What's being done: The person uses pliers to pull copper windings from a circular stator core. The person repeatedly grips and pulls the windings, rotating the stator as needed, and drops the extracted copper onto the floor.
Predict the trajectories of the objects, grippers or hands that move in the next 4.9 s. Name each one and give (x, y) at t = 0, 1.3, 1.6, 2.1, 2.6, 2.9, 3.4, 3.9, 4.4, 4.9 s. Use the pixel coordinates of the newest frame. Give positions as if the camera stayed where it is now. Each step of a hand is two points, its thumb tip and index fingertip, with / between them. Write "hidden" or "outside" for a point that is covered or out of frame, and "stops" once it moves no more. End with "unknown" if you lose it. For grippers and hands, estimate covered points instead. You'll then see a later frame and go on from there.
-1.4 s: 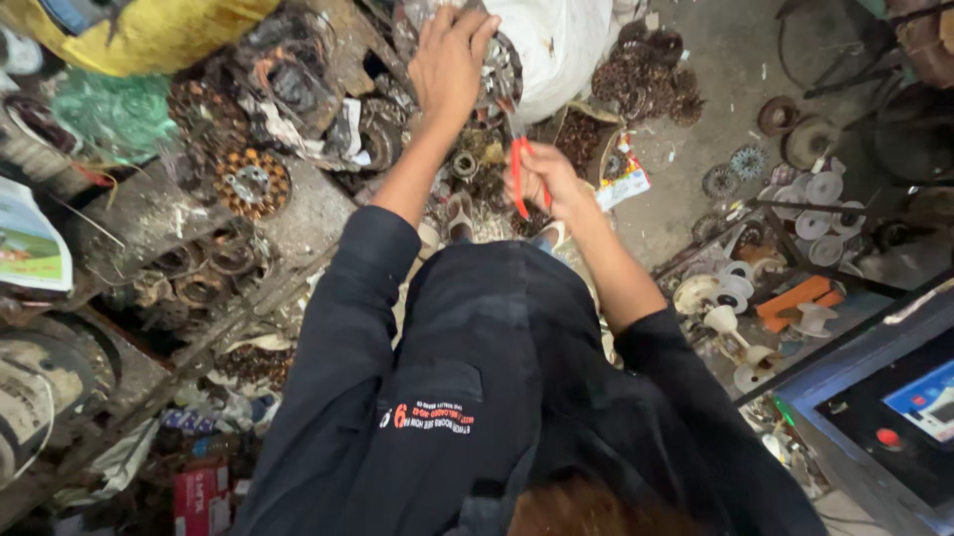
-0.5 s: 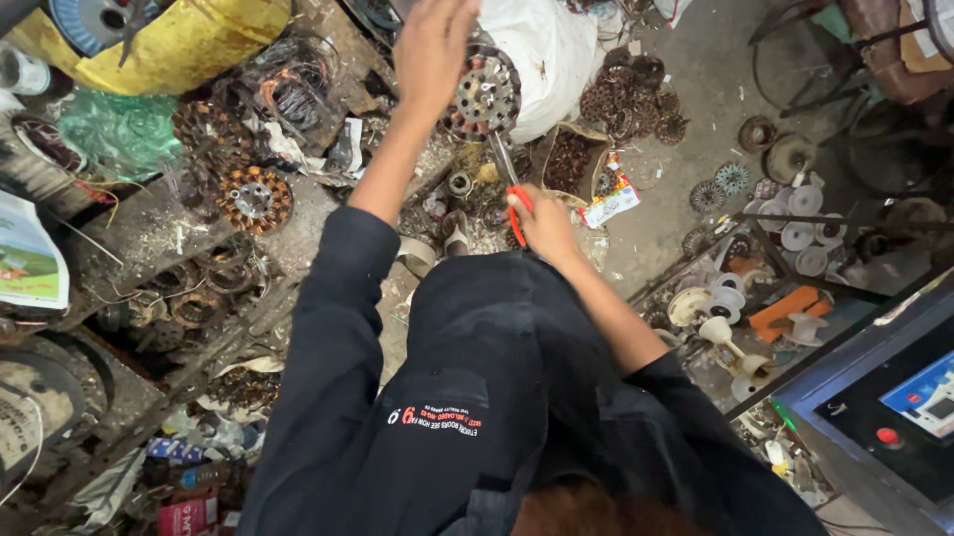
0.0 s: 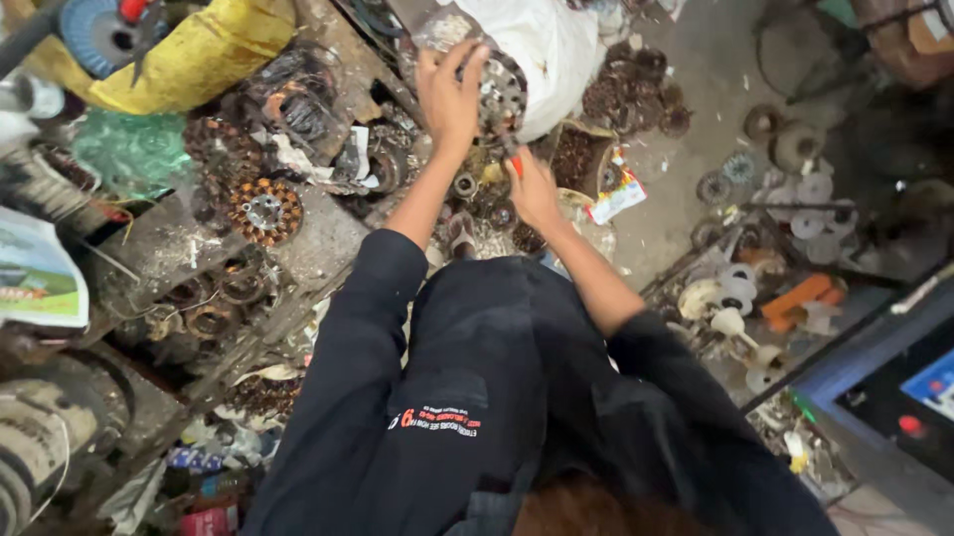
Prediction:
red-handled pliers: (513, 156) (526, 168) (516, 198) (534, 179) (511, 174) (520, 194) (518, 152) (518, 196) (517, 158) (476, 204)
gray slotted stator core: (489, 94) (507, 109) (505, 96) (511, 103) (498, 100) (498, 100) (498, 92) (494, 102) stops
left hand: (484, 60)/(474, 49) (491, 75)/(475, 65) (499, 112)/(504, 122) (516, 59)/(498, 43) (461, 62)/(467, 73) (467, 32)/(460, 50) (470, 78)/(451, 66) (432, 46)/(436, 77) (463, 99)/(443, 84) (428, 123)/(423, 117)
right hand: (511, 162)/(510, 163) (526, 175)/(534, 175) (514, 206)/(516, 207) (529, 188)/(531, 190) (504, 175)/(506, 173) (512, 204)/(514, 209) (517, 160)/(516, 163) (511, 205)/(517, 205) (513, 169)/(515, 168) (485, 214)/(492, 209)

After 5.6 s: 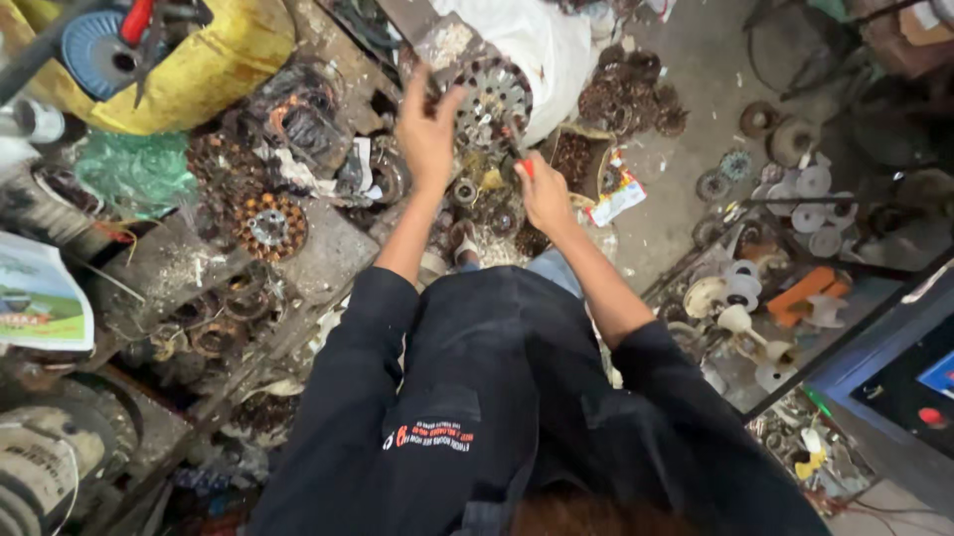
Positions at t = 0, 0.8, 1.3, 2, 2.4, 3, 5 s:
red-handled pliers: (522, 159) (511, 159) (489, 192) (492, 201) (576, 211) (704, 266) (533, 157)
gray slotted stator core: (490, 101) (487, 86) (468, 108) stops
bunch of copper winding scraps: hidden hidden (415, 148) (394, 144) (455, 208) hidden hidden
left hand: (448, 87)/(427, 73) (468, 76)/(456, 53) (384, 110)/(402, 105) (362, 120)/(382, 120) (438, 180)/(451, 187) (576, 128)/(577, 139) (458, 80)/(442, 76)
right hand: (518, 165)/(526, 163) (507, 173)/(500, 182) (490, 204)/(494, 196) (493, 214)/(496, 216) (578, 219)/(572, 225) (699, 265)/(689, 271) (543, 167)/(549, 160)

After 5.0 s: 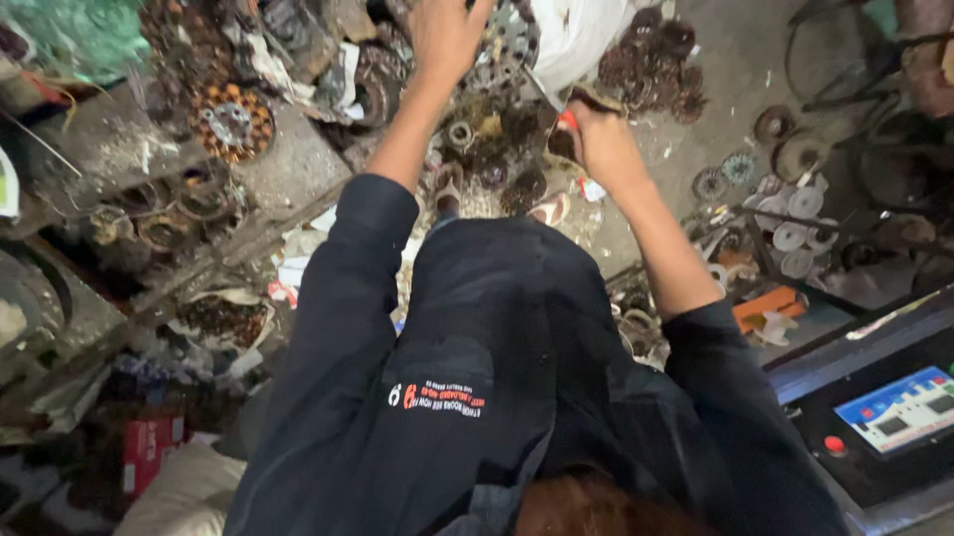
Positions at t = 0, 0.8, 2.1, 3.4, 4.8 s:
red-handled pliers: (558, 109) (544, 103) (544, 151) (542, 124) (523, 143)
gray slotted stator core: (496, 42) (498, 42) (510, 29) stops
right hand: (567, 123)/(574, 117) (550, 123)/(558, 124) (541, 160)/(548, 159) (525, 126)/(523, 122) (522, 147)/(505, 155)

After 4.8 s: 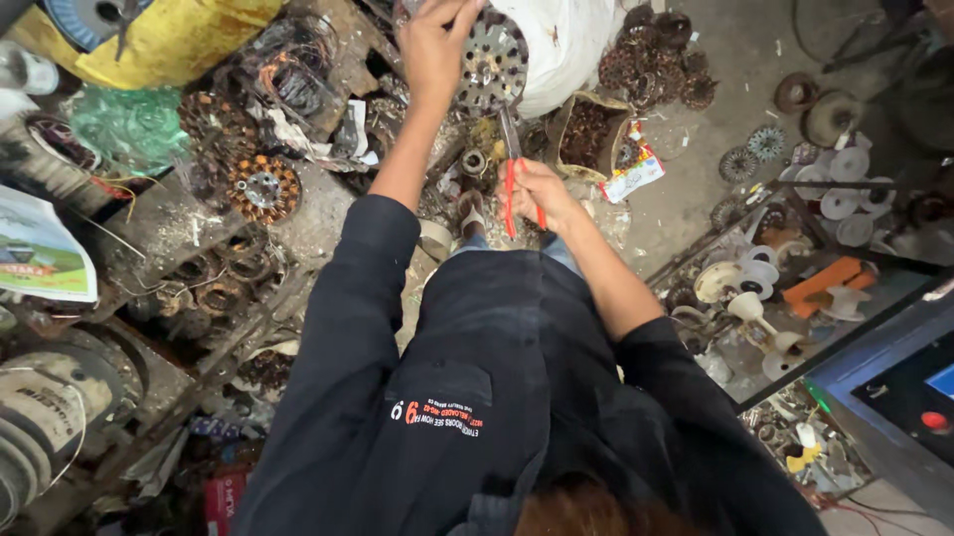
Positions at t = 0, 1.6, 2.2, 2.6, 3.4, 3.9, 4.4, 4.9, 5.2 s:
red-handled pliers: (514, 161) (518, 116) (538, 153) (520, 125) (505, 126) (525, 151) (521, 144) (502, 132) (495, 117)
gray slotted stator core: (484, 63) (478, 40) (478, 40) (479, 41) (482, 42) (475, 47) (473, 49) (469, 44) (464, 41)
left hand: (471, 5)/(461, 2) outside unknown
right hand: (514, 164)/(499, 174) (509, 110)/(510, 128) (532, 160)/(539, 159) (517, 136)/(517, 141) (508, 131)/(501, 124) (522, 162)/(530, 160) (519, 153)/(527, 150) (507, 133)/(493, 142) (502, 127)/(508, 121)

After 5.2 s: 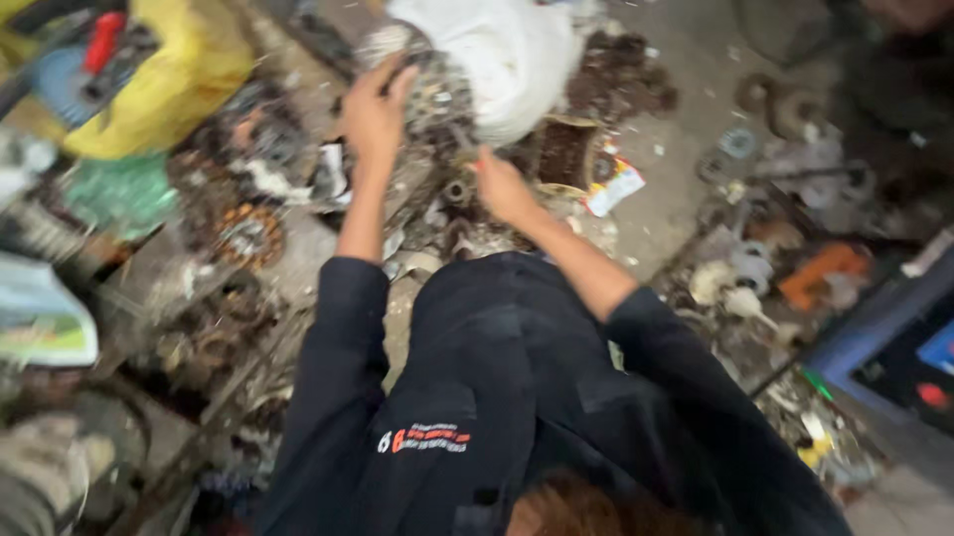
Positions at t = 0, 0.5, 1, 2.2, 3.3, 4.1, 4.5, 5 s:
red-handled pliers: (470, 155) (461, 172) (487, 191) (456, 189) (481, 157) (507, 158) stops
bunch of copper winding scraps: hidden hidden hidden (414, 135) hidden (358, 109) stops
left hand: (410, 71)/(389, 49) (453, 95)/(447, 86) (419, 63)/(405, 39) (438, 113)/(429, 108) (406, 91)/(388, 71) (388, 94)/(369, 75) stops
right hand: (477, 163)/(482, 157) (458, 188)/(453, 179) (486, 201)/(492, 202) (458, 202)/(455, 199) (481, 166)/(488, 160) (502, 166)/(501, 168) (504, 165)/(503, 169) (504, 170)/(505, 177)

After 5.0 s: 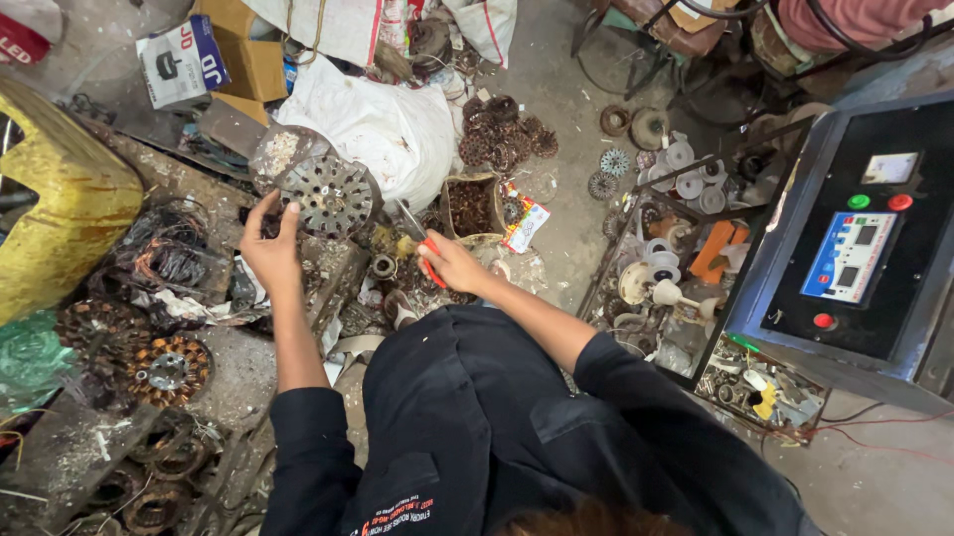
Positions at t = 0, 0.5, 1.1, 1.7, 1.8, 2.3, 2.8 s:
red-handled pliers: (425, 240) (433, 242) (445, 245) (367, 281) (353, 290) (425, 262) (411, 244)
gray slotted stator core: (326, 195) (329, 196) (339, 201) stops
bunch of copper winding scraps: (270, 225) (275, 231) (290, 248) (307, 267) (308, 266) (293, 249) hidden
left hand: (295, 206)/(278, 194) (297, 213)/(278, 197) (300, 216)/(285, 206) (270, 265)/(277, 249) (274, 263)/(281, 251) (266, 212)/(265, 207) (310, 201)/(299, 185)
right hand: (421, 248)/(424, 254) (427, 250)/(434, 257) (442, 250)/(448, 258) (379, 294)/(386, 285) (367, 304)/(373, 291) (423, 274)/(433, 267) (412, 259)/(415, 260)

